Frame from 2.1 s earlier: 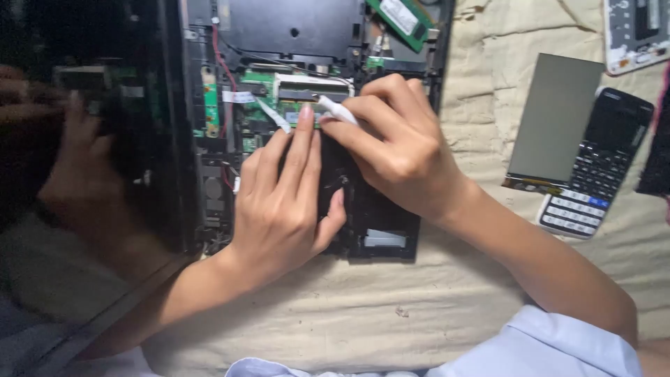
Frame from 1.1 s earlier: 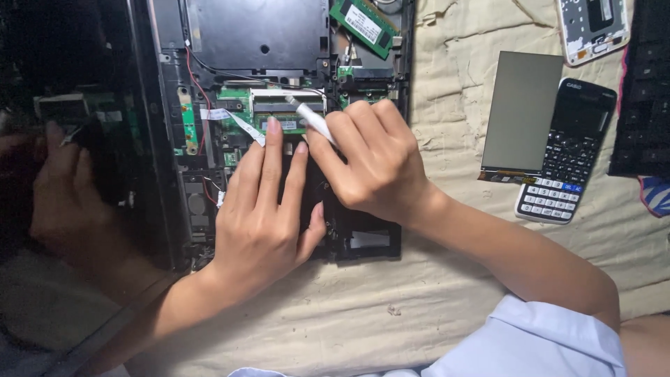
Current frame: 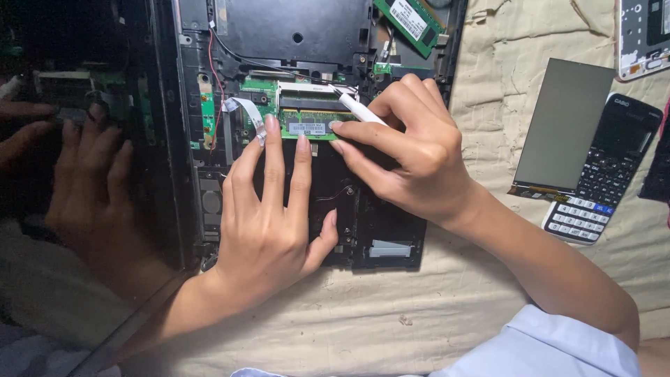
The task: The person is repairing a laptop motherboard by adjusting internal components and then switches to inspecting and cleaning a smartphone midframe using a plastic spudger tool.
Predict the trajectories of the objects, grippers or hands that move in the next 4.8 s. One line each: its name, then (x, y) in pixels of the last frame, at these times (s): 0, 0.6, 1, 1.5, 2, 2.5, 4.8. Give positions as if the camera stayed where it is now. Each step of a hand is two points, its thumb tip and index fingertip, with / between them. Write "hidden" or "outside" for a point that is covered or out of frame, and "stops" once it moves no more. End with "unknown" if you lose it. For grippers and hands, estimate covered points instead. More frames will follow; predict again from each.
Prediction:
left hand: (334, 208)/(302, 137) (332, 210)/(301, 138) (332, 212)/(319, 146) (330, 212)/(298, 142) (333, 216)/(299, 144) (331, 216)/(302, 144) (327, 227)/(314, 150)

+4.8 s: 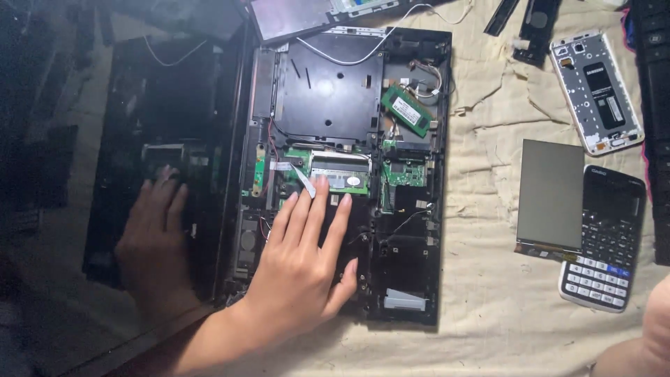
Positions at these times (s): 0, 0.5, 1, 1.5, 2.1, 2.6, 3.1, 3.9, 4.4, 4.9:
white-handled screwdriver: hidden hidden hidden (398, 144) (375, 165) (363, 177) (364, 186) (378, 174) (490, 108) (418, 120)
green RAM module with white barcode label: (406, 110) (406, 110) (406, 110) (406, 110) (406, 110) (406, 110) (406, 110) (406, 110) (406, 110) (373, 135)
left hand: (353, 265)/(345, 197) (351, 260)/(343, 193) (349, 260)/(341, 194) (348, 259)/(340, 193) (349, 259)/(343, 200) (351, 261)/(347, 206) (352, 261)/(350, 203) (355, 264)/(356, 204) (354, 262)/(355, 211) (345, 220)/(321, 171)

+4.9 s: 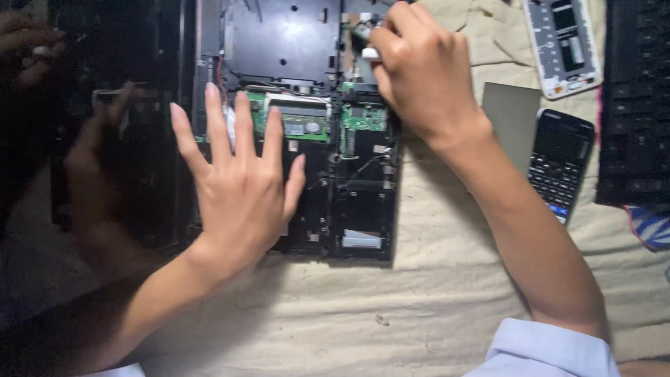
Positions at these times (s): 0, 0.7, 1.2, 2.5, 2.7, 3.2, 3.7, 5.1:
white-handled screwdriver: (371, 53) (290, 146) (283, 146) (282, 144) (286, 137) (292, 126) (308, 149) (315, 154)
green RAM module with white barcode label: (329, 65) (279, 103) (280, 101) (279, 99) (278, 98) (278, 97) (283, 105) (279, 109)
left hand: (303, 160)/(275, 107) (287, 172)/(254, 114) (289, 172)/(249, 103) (287, 172)/(250, 104) (289, 173)/(250, 103) (289, 174)/(269, 109) stops
right hand: (385, 51)/(381, 49) (297, 111)/(284, 105) (295, 109)/(283, 102) (293, 108)/(282, 101) (293, 107)/(281, 97) (291, 101)/(286, 101) (325, 136)/(306, 104) (320, 150)/(307, 109)

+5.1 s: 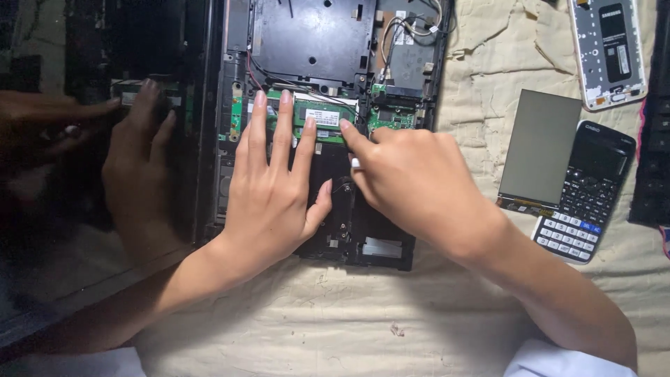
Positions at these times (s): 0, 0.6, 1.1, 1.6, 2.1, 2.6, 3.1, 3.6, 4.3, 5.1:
white-handled screwdriver: (356, 163) (364, 161) (366, 156) (372, 158) (363, 150) (357, 147) (358, 159) (350, 158) (354, 156) (363, 146)
left hand: (329, 183)/(311, 117) (329, 182)/(320, 117) (332, 182)/(321, 115) (337, 180)/(320, 111) (336, 179)/(316, 105) (335, 179)/(308, 105) (331, 182)/(301, 109) (330, 180)/(296, 109) (343, 183)/(299, 106) (342, 183)/(299, 109)
right hand: (362, 160)/(351, 117) (370, 163)/(350, 123) (370, 158)/(350, 119) (378, 156)/(359, 112) (369, 149)/(349, 103) (365, 150)/(338, 107) (366, 161)/(341, 121) (358, 158)/(331, 121) (362, 156)/(335, 119) (370, 146)/(346, 107)

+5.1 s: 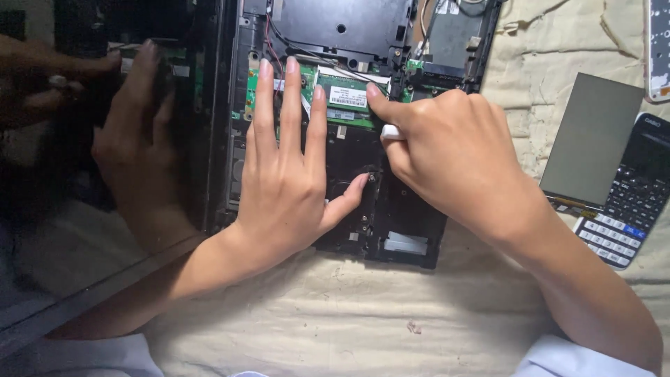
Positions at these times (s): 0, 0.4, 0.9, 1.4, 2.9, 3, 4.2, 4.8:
white-handled screwdriver: (392, 132) (396, 132) (416, 125) (390, 137) (467, 61) (458, 60) (409, 104) (414, 104)
left hand: (366, 171)/(324, 89) (364, 173)/(326, 90) (361, 173)/(325, 89) (356, 170)/(326, 96) (355, 175)/(356, 100) stops
right hand: (399, 132)/(375, 87) (404, 135)/(381, 90) (425, 128)/(390, 87) (401, 141)/(378, 102) (409, 41)/(422, 92) (395, 44)/(428, 104) (362, 76)/(397, 107) (366, 65)/(410, 110)

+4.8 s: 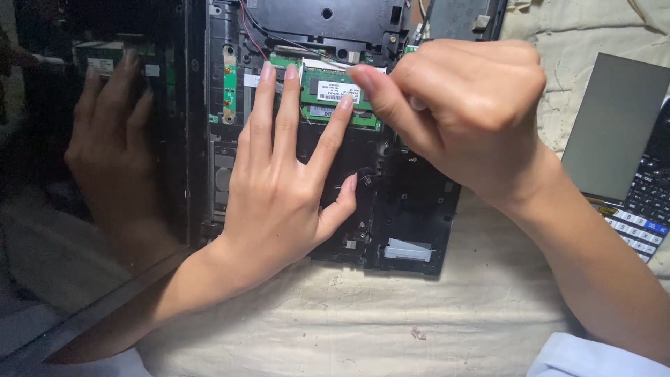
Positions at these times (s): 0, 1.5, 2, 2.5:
white-handled screwdriver: (416, 103) (389, 107) (391, 114) (508, 129)
right hand: (359, 60)/(410, 110) (357, 103)/(403, 128) (362, 119)/(407, 127) (425, 72)/(460, 114)

